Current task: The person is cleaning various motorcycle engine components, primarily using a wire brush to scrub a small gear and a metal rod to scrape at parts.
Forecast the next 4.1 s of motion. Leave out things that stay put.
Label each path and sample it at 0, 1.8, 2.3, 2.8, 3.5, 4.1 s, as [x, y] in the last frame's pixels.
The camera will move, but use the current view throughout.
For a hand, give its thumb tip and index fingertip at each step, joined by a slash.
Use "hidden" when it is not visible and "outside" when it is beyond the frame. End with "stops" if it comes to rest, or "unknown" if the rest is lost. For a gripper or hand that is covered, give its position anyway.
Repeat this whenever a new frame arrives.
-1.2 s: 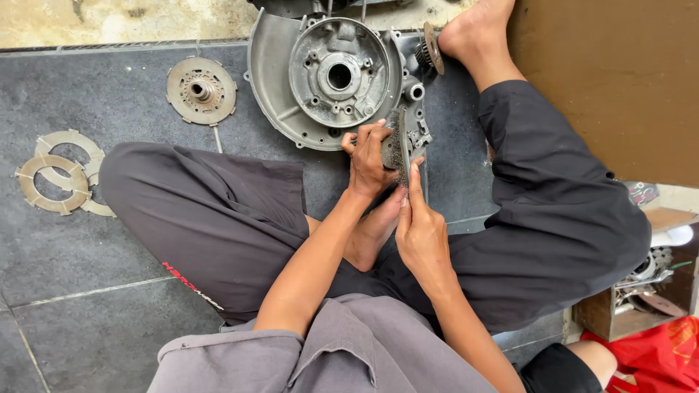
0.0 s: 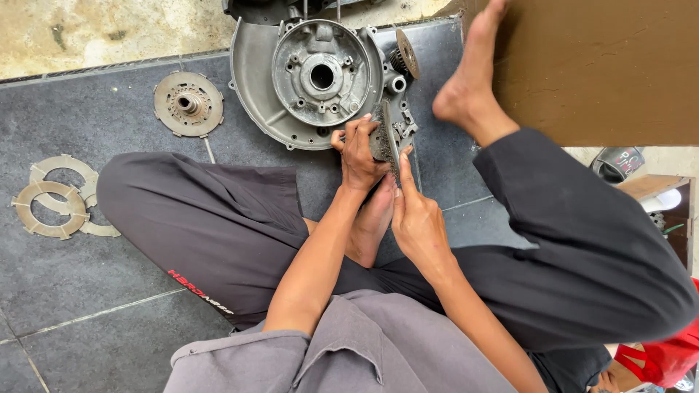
wire brush with red handle: [392, 153] [378, 95] [388, 78] [407, 70] [424, 109] [431, 117]
small round metal gear: [381, 142] [385, 109] [385, 109] [398, 92] [404, 84] [412, 84]
left hand: [390, 148]/[379, 126] [359, 63]/[353, 61] [362, 103]/[362, 88] [393, 121]/[377, 86] [401, 122]/[389, 88] [409, 126]/[399, 86]
right hand: [401, 194]/[402, 156] [408, 133]/[390, 112] [405, 123]/[400, 94] [419, 124]/[417, 88] [434, 145]/[433, 113] [439, 155]/[440, 123]

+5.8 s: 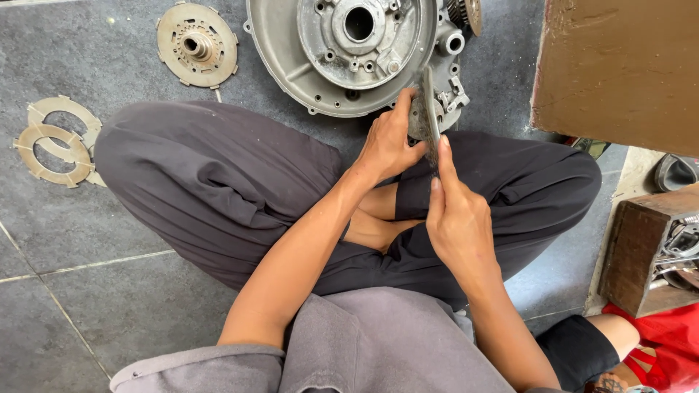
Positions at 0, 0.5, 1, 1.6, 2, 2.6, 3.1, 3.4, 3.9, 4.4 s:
wire brush with red handle: [431, 123] [430, 118] [430, 134] [423, 125] [429, 134] [425, 87] [430, 93] [429, 106] [431, 98] [425, 94]
right hand: [440, 179]/[442, 136] [437, 172]/[439, 129] [433, 181]/[438, 136] [425, 178]/[431, 133] [430, 184]/[436, 139] [426, 156]/[434, 110] [430, 159]/[438, 112] [430, 166]/[439, 120] [429, 161]/[439, 115] [423, 159]/[432, 112]

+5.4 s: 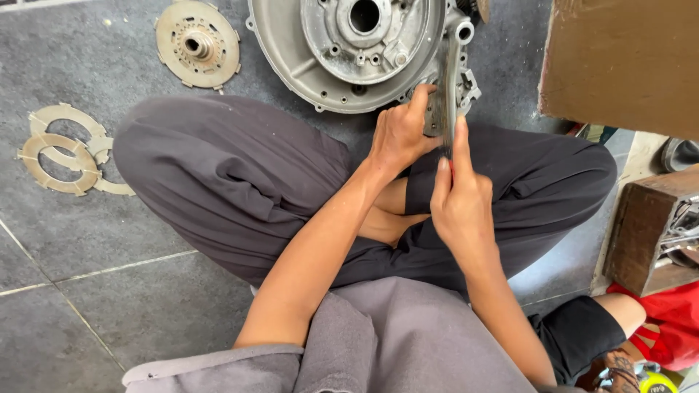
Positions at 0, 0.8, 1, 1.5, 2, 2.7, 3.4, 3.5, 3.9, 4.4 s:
wire brush with red handle: [449, 103] [448, 97] [446, 134] [445, 147] [445, 158] [450, 130] [458, 186] [475, 179] [464, 163] [468, 156]
right hand: [445, 162]/[459, 115] [441, 162]/[455, 116] [442, 183]/[456, 140] [440, 190]/[456, 147] [441, 202]/[454, 160] [447, 180]/[458, 137] [453, 226]/[459, 191] [461, 223]/[475, 186] [453, 212]/[476, 169] [457, 204]/[478, 165]

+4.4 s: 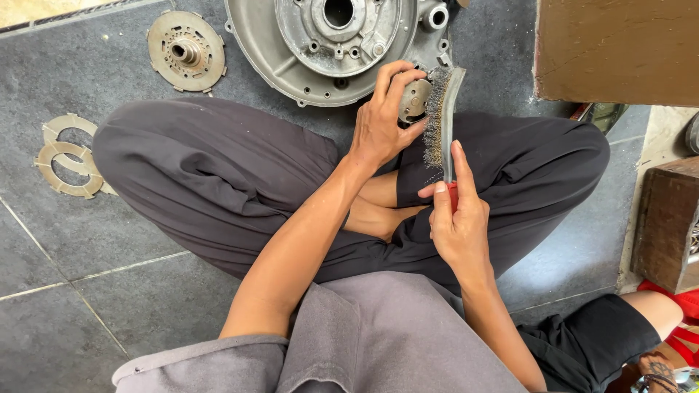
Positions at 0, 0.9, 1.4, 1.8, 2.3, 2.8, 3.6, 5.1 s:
wire brush with red handle: [444, 135] [437, 128] [443, 125] [441, 125] [439, 124] [432, 110] [421, 84] [422, 92]
small round metal gear: [414, 99] [412, 100] [412, 101] [411, 98] [407, 94] [407, 95] [408, 93] [400, 85]
left hand: [422, 121]/[418, 74] [420, 130]/[412, 63] [422, 125]/[405, 77] [420, 123]/[398, 69] [416, 115]/[407, 67] [414, 124]/[408, 57] [410, 116]/[403, 65] [403, 115]/[401, 61]
right hand: [438, 187]/[457, 143] [432, 184]/[456, 140] [436, 182]/[465, 138] [434, 182]/[461, 137] [432, 179]/[456, 135] [428, 165]/[446, 120] [414, 141]/[427, 107] [419, 146]/[426, 115]

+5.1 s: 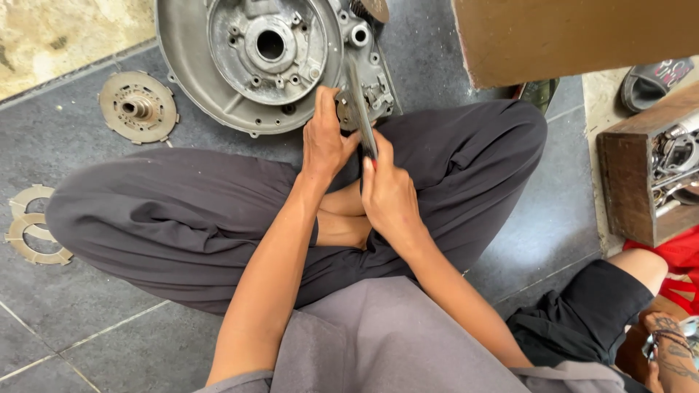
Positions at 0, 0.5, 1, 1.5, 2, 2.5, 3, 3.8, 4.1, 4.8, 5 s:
wire brush with red handle: [362, 115] [364, 136] [365, 141] [358, 137] [361, 151] [360, 149] [345, 112] [336, 121] [330, 106] [371, 141] [367, 139]
left hand: [357, 134]/[341, 88] [357, 133]/[339, 91] [357, 132]/[339, 92] [356, 131]/[336, 92] [353, 135]/[337, 94] [377, 131]/[331, 68] [366, 126]/[342, 84] [358, 130]/[339, 82] [358, 127]/[336, 85] [361, 132]/[344, 91] [362, 135]/[340, 84]
right hand: [369, 163]/[371, 133] [368, 173]/[372, 143] [371, 177]/[374, 150] [363, 178]/[367, 149] [363, 190]/[370, 162] [372, 194]/[369, 153] [357, 164]/[352, 121] [344, 165]/[341, 120] [341, 156]/[341, 112] [368, 185]/[384, 149] [370, 182]/[386, 146]

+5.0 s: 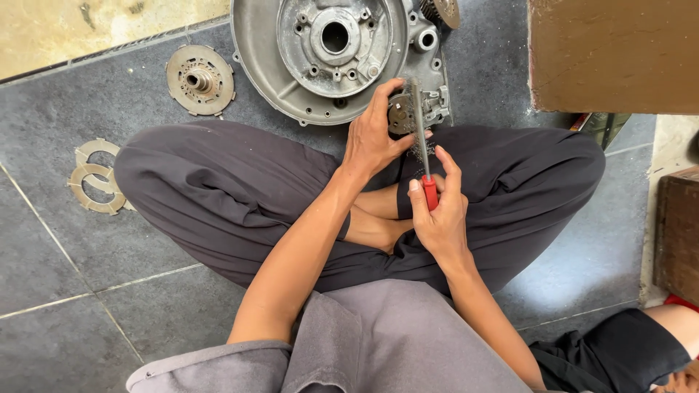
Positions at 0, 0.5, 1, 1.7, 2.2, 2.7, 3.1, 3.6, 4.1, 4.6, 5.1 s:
wire brush with red handle: [422, 140] [429, 131] [397, 123] [373, 72] [383, 86] [386, 84] [390, 84] [377, 91] [447, 147] [420, 146] [414, 120]
left hand: [415, 136]/[404, 80] [410, 149]/[403, 132] [402, 172]/[406, 163] [352, 118]/[347, 127] [366, 127]/[356, 134] [369, 125]/[360, 133] [372, 123]/[362, 132] [377, 142]/[372, 132] [402, 174]/[402, 141] [406, 137]/[408, 87] [408, 133]/[402, 89]
right hand: [417, 184]/[440, 150] [427, 180]/[446, 142] [397, 189]/[420, 140] [573, 165]/[596, 142] [606, 128]/[649, 128] [592, 109]/[619, 122] [590, 116]/[653, 134] [425, 207]/[438, 168] [442, 179]/[449, 156] [419, 183]/[433, 143] [413, 162]/[421, 120]

